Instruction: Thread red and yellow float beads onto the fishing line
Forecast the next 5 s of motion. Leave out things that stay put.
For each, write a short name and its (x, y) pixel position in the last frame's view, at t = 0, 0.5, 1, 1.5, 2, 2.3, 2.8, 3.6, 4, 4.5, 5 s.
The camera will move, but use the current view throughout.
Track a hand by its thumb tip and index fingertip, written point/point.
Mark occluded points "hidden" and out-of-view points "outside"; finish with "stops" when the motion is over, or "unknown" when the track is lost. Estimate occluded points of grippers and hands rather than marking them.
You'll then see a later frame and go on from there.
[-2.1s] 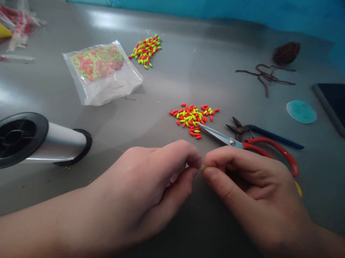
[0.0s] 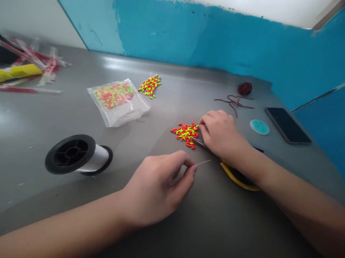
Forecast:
yellow float bead: hidden (211, 149) (206, 161) (206, 162) (206, 163) (206, 163) (206, 163) (206, 162) (216, 161) (214, 159) (204, 165)
clear fishing line: (201, 163) (197, 160) (196, 163) (199, 166) (199, 166) (199, 166) (199, 166) (198, 166) (206, 168) (210, 162) hidden
left hand: (189, 168)/(191, 175) (187, 165)/(186, 172) (185, 165)/(190, 168) (188, 167)/(192, 175) (188, 167)/(191, 174) (188, 168)/(191, 174) (187, 169)/(192, 173) (187, 169)/(192, 174) (194, 172)/(196, 178) (196, 174)/(201, 180) (185, 175)/(201, 161)
right hand: (204, 123)/(200, 128) (210, 141)/(207, 158) (205, 157)/(203, 167) (206, 158)/(204, 169) (205, 160)/(203, 169) (205, 159)/(203, 169) (204, 160)/(202, 169) (206, 156)/(204, 167) (214, 159)/(214, 167) (207, 162)/(206, 161) (201, 166)/(199, 168)

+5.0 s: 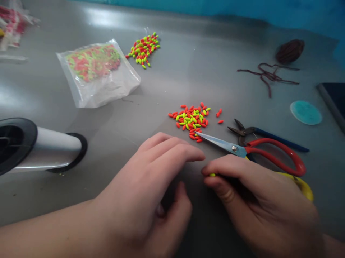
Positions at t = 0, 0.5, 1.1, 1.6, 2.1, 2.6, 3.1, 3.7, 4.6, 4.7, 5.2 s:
yellow float bead: (213, 175) (205, 175) (205, 177) (204, 176) (204, 176) (202, 175) (200, 173) stops
left hand: (181, 186)/(208, 169) (189, 178)/(204, 179) (196, 180)/(203, 186) (196, 179)/(204, 186) (196, 178)/(203, 186) (194, 177)/(200, 186) (194, 174)/(194, 189) (194, 173)/(199, 183) (178, 172)/(197, 166) (177, 170)/(197, 167) (187, 169)/(200, 171)
right hand: (208, 174)/(204, 179) (207, 175)/(201, 181) (209, 175)/(199, 182) (209, 176)/(199, 181) (205, 175)/(197, 182) (207, 175)/(199, 185) (204, 174)/(203, 194) (207, 175)/(201, 186) stops

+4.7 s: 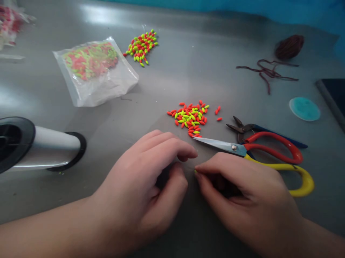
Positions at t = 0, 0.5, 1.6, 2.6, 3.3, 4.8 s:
yellow float bead: (195, 171) (196, 171) (201, 174) (189, 157) hidden hidden
clear fishing line: hidden hidden hidden (197, 153) (205, 156) (201, 161)
red and yellow handled scissors: (252, 153) (252, 153) (252, 153) (254, 155) (240, 160) hidden
blue handled pliers: (252, 130) (252, 130) (252, 130) (258, 133) (262, 152) hidden
left hand: (175, 167)/(195, 164) (185, 166)/(199, 168) (197, 181)/(203, 181) (196, 163)/(186, 174) (203, 164)/(197, 179) (199, 167)/(192, 185)
right hand: (206, 172)/(198, 181) (207, 170)/(200, 181) (212, 170)/(210, 179) (258, 140)/(253, 134) (261, 157)/(266, 154) unknown

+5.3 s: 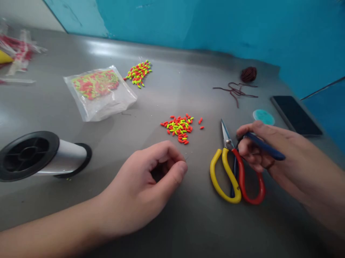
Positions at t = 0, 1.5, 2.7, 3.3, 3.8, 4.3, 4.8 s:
red and yellow handled scissors: (232, 158) (243, 170) (235, 183) (227, 186) stops
blue handled pliers: (244, 143) (241, 147) (269, 175) (315, 160) outside (262, 113) (261, 115)
left hand: (184, 163)/(181, 176) (199, 220)/(196, 227) (207, 250)/outside (177, 154)/(171, 166) (142, 134)/(155, 144) (159, 146)/(172, 156) (174, 165)/(184, 176)
right hand: (244, 124)/(237, 134) (241, 142)/(239, 147) (292, 176)/(264, 171) unknown

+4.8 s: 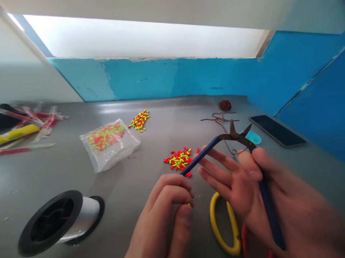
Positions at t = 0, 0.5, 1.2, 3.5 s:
blue handled pliers: (234, 149) (231, 158) (242, 160) (255, 193)
left hand: (183, 202)/(194, 212) (182, 196)/(192, 206) (188, 196)/(197, 207) (195, 194)/(197, 212)
right hand: (253, 144)/(267, 182) (239, 154)/(254, 192) (226, 165)/(216, 167) (284, 130)/(279, 132)

